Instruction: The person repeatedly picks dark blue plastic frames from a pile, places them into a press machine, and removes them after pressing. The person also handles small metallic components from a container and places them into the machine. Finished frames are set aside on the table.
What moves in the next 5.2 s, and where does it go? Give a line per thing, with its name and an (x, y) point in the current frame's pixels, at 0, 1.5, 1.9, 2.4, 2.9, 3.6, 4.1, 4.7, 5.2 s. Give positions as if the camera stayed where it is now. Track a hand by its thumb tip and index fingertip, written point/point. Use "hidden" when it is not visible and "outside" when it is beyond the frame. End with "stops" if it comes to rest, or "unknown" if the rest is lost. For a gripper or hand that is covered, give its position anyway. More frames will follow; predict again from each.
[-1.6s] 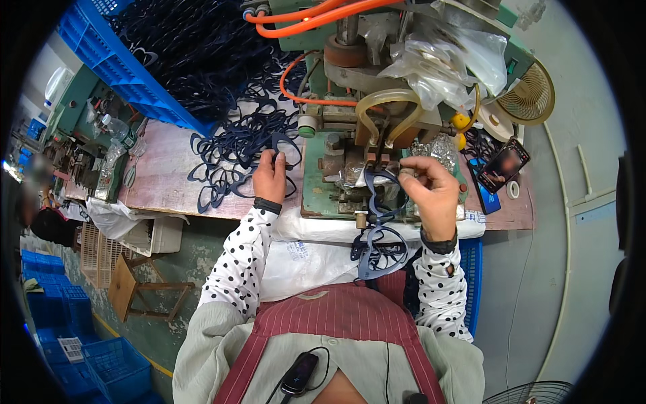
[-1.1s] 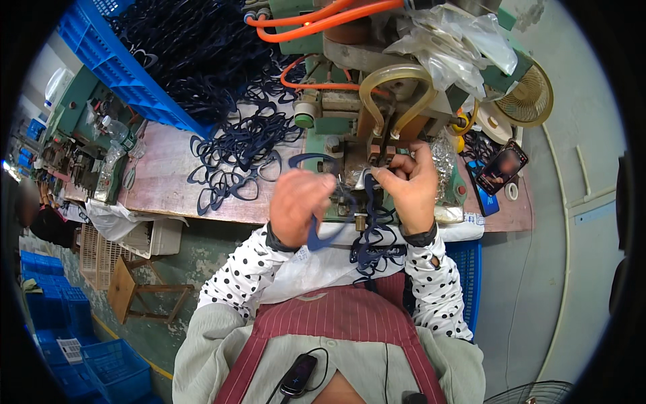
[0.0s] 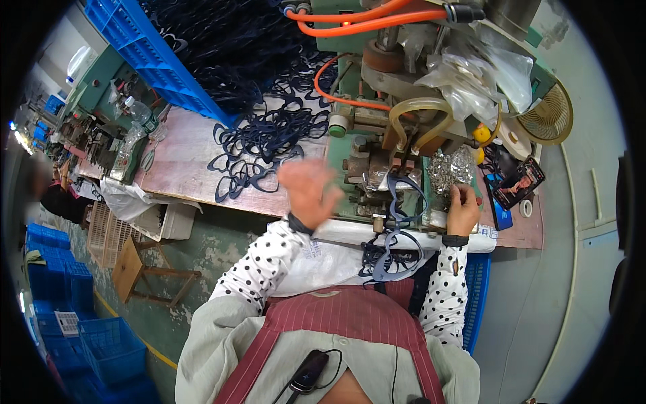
dark blue plastic glasses frame: hidden (388, 250) (398, 226) (399, 227) (400, 223) (400, 223) hidden hidden hidden
dark blue plastic glasses frame: hidden (308, 166) (308, 166) (308, 166) (305, 163) (368, 214) (389, 244) (399, 226) (401, 227)
left hand: (339, 189)/(331, 172) (391, 254)/(414, 247) (396, 243)/(422, 236) (386, 235)/(408, 231) (318, 161)/(303, 158) (376, 215)/(394, 204) (390, 250)/(411, 243) (393, 238)/(418, 232) (298, 185)/(301, 177)
right hand: (454, 187)/(456, 188) (399, 171)/(417, 153) (457, 184)/(466, 175) (446, 190)/(452, 188) (454, 188)/(458, 190) (434, 180)/(433, 171) (400, 171)/(420, 152) (450, 198)/(458, 194) (465, 187)/(466, 187)

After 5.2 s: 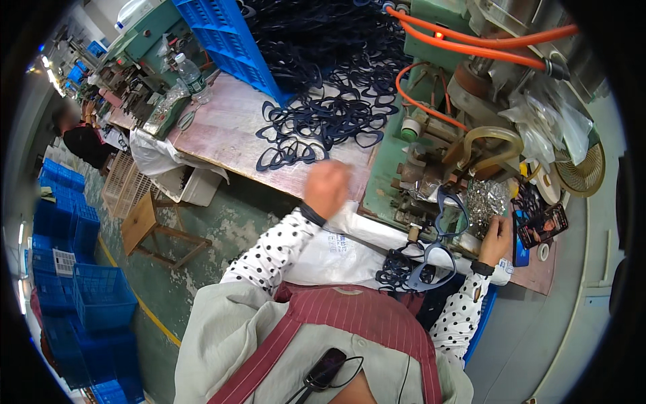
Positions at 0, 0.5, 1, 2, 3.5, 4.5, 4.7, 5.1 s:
dark blue plastic glasses frame: hidden hidden (324, 139) (437, 240) (439, 248) hidden hidden hidden
dark blue plastic glasses frame: (295, 154) (314, 162) (327, 180) (327, 180) (427, 229) (436, 240) stops
dark blue plastic glasses frame: (281, 157) (302, 158) (350, 177) (350, 177) (350, 177) (350, 177) (350, 177) (310, 168)
left hand: (344, 178)/(349, 170) (302, 173)/(302, 159) (334, 137)/(330, 137) (433, 253)/(453, 244) (431, 241)/(455, 235) (426, 252)/(453, 255) (425, 252)/(452, 254) (340, 173)/(312, 151)
right hand: (495, 218)/(496, 218) (491, 217)/(494, 216) (456, 204)/(464, 191) (483, 220)/(491, 217) (457, 203)/(464, 190) (481, 216)/(489, 211) (477, 214)/(483, 212) (494, 214)/(495, 213)

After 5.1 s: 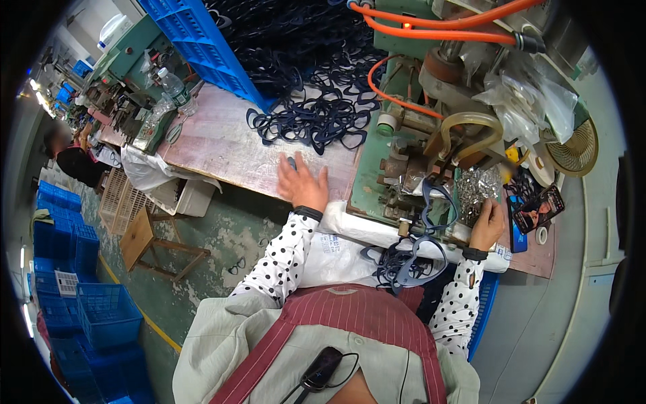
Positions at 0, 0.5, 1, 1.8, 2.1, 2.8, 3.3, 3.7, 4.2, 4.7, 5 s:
dark blue plastic glasses frame: (295, 172) (304, 178) (309, 138) (425, 235) (422, 234) (418, 234) (418, 234) (418, 234) hidden hidden hidden
dark blue plastic glasses frame: hidden hidden hidden hidden hidden hidden (308, 157) (319, 137) (406, 233) (407, 225) (423, 235)
left hand: (327, 174)/(297, 154) (313, 177)/(302, 175) (315, 139)/(314, 131) (421, 246)/(444, 239) (418, 243)/(441, 237) (351, 107)/(336, 107) (319, 167)/(319, 154) (327, 147)/(315, 128) (402, 229)/(423, 223) (411, 224)/(432, 215) (420, 242)/(442, 237)
right hand: (486, 202)/(487, 200) (482, 199)/(484, 197) (446, 191)/(450, 178) (483, 194)/(493, 187) (473, 218)/(481, 213) (484, 205)/(485, 203) (480, 202)/(482, 196) (441, 189)/(451, 173) (431, 178)/(453, 163) (440, 180)/(461, 163) (487, 204)/(496, 197)

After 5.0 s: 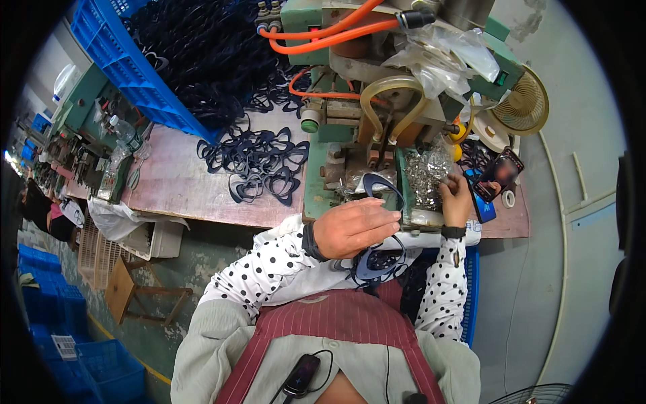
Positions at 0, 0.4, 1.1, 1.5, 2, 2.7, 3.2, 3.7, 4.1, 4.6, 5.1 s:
dark blue plastic glasses frame: hidden hidden (248, 180) (301, 188) (371, 238) (380, 227) (380, 229) (380, 229) (380, 229) hidden hidden
dark blue plastic glasses frame: hidden hidden hidden hidden hidden hidden hidden (236, 169) (330, 204) (371, 246) (380, 228)
left hand: (376, 235)/(395, 226) (375, 237)/(396, 227) (262, 175)/(260, 167) (302, 180)/(306, 169) (381, 249)/(392, 231) (375, 241)/(397, 229) (344, 222)/(345, 198) (254, 165)/(248, 163) (332, 203)/(344, 192) (378, 251)/(394, 241) (377, 237)/(399, 229)
right hand: (442, 184)/(450, 175) (427, 186)/(432, 187) (436, 186)/(439, 181) (419, 178)/(418, 170) (379, 176)/(395, 156) (429, 196)/(438, 189) (438, 185)/(438, 182) (434, 184)/(437, 179) (405, 177)/(411, 164) (377, 175)/(395, 155) (437, 182)/(447, 172)

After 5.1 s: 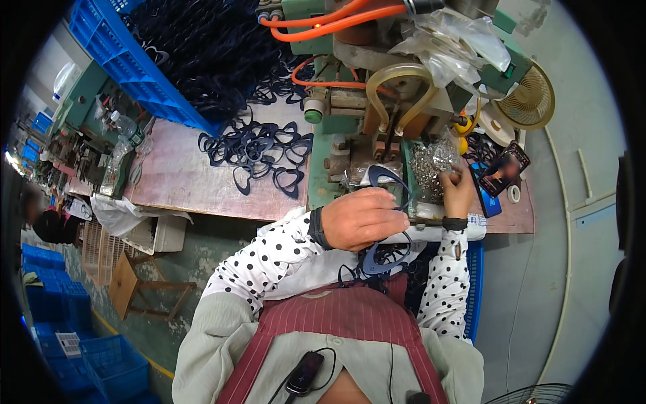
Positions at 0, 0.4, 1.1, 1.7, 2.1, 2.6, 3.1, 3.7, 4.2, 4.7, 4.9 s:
dark blue plastic glasses frame: hidden hidden (236, 157) (374, 220) (377, 239) (383, 222) (393, 219) (388, 219) (388, 219) hidden hidden
dark blue plastic glasses frame: hidden hidden hidden hidden hidden hidden hidden (225, 145) (237, 127) (344, 203) (368, 220)
left hand: (382, 230)/(405, 222) (381, 234)/(403, 225) (253, 171)/(256, 168) (374, 217)/(393, 204) (379, 238)/(401, 231) (378, 232)/(407, 227) (373, 233)/(397, 223) (235, 144)/(237, 140) (241, 137)/(237, 135) (348, 206)/(355, 190) (373, 229)/(383, 213)
right hand: (442, 174)/(453, 165) (432, 183)/(436, 181) (444, 178)/(445, 174) (391, 175)/(403, 157) (383, 167)/(399, 148) (442, 174)/(451, 166) (440, 177)/(443, 176) (445, 177)/(445, 173) (420, 169)/(419, 160) (383, 166)/(404, 145) (383, 166)/(405, 144)

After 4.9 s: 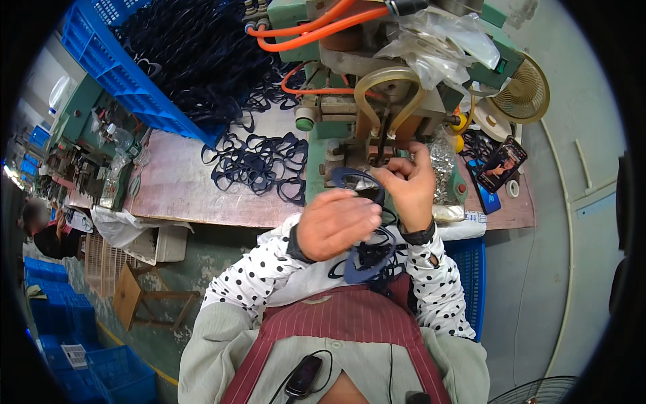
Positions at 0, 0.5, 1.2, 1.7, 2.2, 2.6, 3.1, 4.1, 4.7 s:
dark blue plastic glasses frame: (363, 225) (382, 224) (382, 223) (382, 223) (382, 223) hidden hidden hidden hidden
dark blue plastic glasses frame: hidden hidden hidden (247, 163) (227, 146) (253, 164) (381, 224) stops
left hand: (368, 234)/(377, 217) (380, 232)/(398, 219) (296, 170)/(294, 166) (261, 163)/(252, 163) (231, 137)/(225, 135) (253, 147)/(258, 151) (380, 238)/(391, 222) (281, 160)/(279, 148) (267, 171)/(262, 168)
right hand: (376, 170)/(399, 146) (440, 186)/(448, 179) (443, 177)/(444, 175) (441, 177)/(443, 173) (397, 178)/(397, 163) (373, 169)/(390, 149) (443, 165)/(452, 156) (426, 183)/(432, 178) (420, 176)/(420, 170)

